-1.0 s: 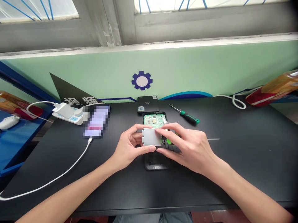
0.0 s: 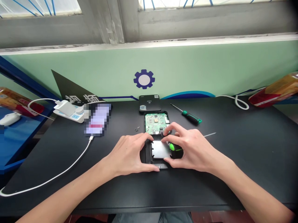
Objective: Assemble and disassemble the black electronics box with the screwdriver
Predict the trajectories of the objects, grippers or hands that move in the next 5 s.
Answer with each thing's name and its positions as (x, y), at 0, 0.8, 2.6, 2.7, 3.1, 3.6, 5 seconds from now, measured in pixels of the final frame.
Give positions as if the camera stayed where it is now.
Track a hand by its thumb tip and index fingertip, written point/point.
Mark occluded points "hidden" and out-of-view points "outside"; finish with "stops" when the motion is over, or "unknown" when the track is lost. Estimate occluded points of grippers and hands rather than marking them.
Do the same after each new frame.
large lime green and black screwdriver: (182, 144) (181, 145) hidden hidden (216, 134) (215, 134) (195, 124)
left hand: (158, 170)/(152, 143) (157, 167)/(152, 145) (137, 131)/(138, 130) (137, 131)/(138, 130) (137, 131)/(138, 132) (137, 130)/(138, 133) (145, 127)/(145, 130)

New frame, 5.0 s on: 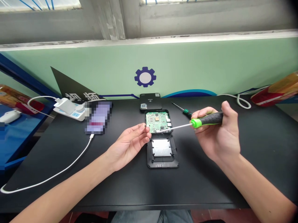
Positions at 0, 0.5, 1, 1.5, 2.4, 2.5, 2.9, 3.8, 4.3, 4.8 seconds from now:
large lime green and black screwdriver: (198, 123) (193, 123) (195, 122) (197, 123) (193, 123) (193, 123) (193, 123) (194, 120) (196, 122) (209, 122)
small black screw: (145, 126) (150, 128) hidden hidden (153, 130) (153, 130) (153, 131) (154, 133) (154, 141) (170, 142)
left hand: (147, 126)/(146, 128) (149, 129)/(150, 126) (122, 108)/(120, 106) (124, 111)/(126, 111) (152, 134)/(151, 130) (152, 134)/(151, 129) (152, 135)/(151, 130) (152, 136)/(154, 134) (159, 148)/(157, 130) (161, 158)/(160, 143)
right hand: (229, 98)/(201, 117) (220, 101)/(197, 118) (220, 100)/(200, 117) (215, 102)/(203, 118) (212, 103)/(199, 118) (211, 103)/(199, 118) (213, 102)/(199, 119) (204, 107)/(198, 115) (208, 109)/(194, 108) (217, 115)/(207, 100)

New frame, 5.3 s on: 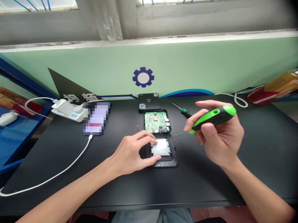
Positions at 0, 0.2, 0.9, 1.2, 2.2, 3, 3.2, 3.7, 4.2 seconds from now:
large lime green and black screwdriver: (203, 123) (201, 123) (197, 124) (194, 122) (197, 126) (196, 125) (193, 123) (193, 125) (194, 127)
right hand: (201, 121)/(199, 106) (200, 122)/(198, 106) (189, 126)/(197, 117) (192, 125)/(188, 113) (185, 130)/(192, 119) (183, 135)/(188, 120) (185, 130)/(182, 122) (185, 132)/(186, 120) (180, 135)/(191, 124)

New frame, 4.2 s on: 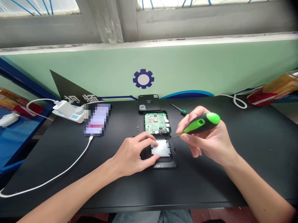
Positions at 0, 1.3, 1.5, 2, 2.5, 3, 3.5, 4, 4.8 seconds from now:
right hand: (180, 136)/(191, 126) (182, 135)/(189, 124) (184, 131)/(179, 123) (185, 133)/(183, 123) (181, 137)/(190, 128) (181, 136)/(181, 127) (184, 133)/(180, 126) (179, 136)/(184, 127) (181, 133)/(181, 127)

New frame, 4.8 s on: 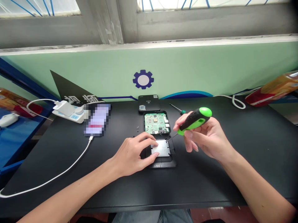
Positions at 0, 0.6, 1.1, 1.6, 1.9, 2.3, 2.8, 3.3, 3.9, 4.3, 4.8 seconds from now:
small black screw: (134, 136) (134, 136) (134, 136) (134, 136) (138, 138) (143, 140) (151, 144) (153, 146) (153, 146) (154, 151) (169, 155)
left hand: (156, 153)/(158, 146) (156, 151)/(157, 146) (141, 139)/(140, 136) (138, 140)/(137, 137) (136, 137)/(133, 136) (136, 134)/(133, 137) (151, 146)/(151, 143) (153, 149)/(154, 144) (154, 149)/(155, 145) (157, 153)/(155, 142) (154, 148)/(154, 142)
right hand: (181, 133)/(180, 127) (176, 135)/(179, 129) (176, 135)/(180, 131) (176, 137)/(179, 131) (176, 137)/(179, 132) (178, 133)/(180, 129) (193, 121)/(187, 122) (189, 126)/(185, 126) (186, 130)/(182, 128) (184, 131)/(180, 130) (188, 128)/(181, 128)

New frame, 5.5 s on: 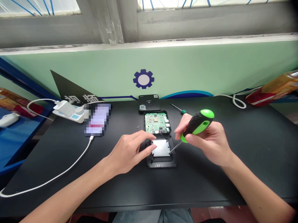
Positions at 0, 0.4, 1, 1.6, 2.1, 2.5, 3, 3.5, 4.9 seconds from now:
large lime green and black screwdriver: (192, 131) (195, 135) (198, 140) (195, 137) (202, 138) (197, 137) (201, 140) (197, 140) (199, 139)
right hand: (182, 136)/(178, 133) (182, 147)/(179, 138) (184, 154)/(189, 139) (182, 149)/(180, 138) (181, 153)/(184, 144) (189, 152)/(181, 144) (184, 158)/(192, 142) (189, 154)/(181, 148) (187, 157)/(190, 138)

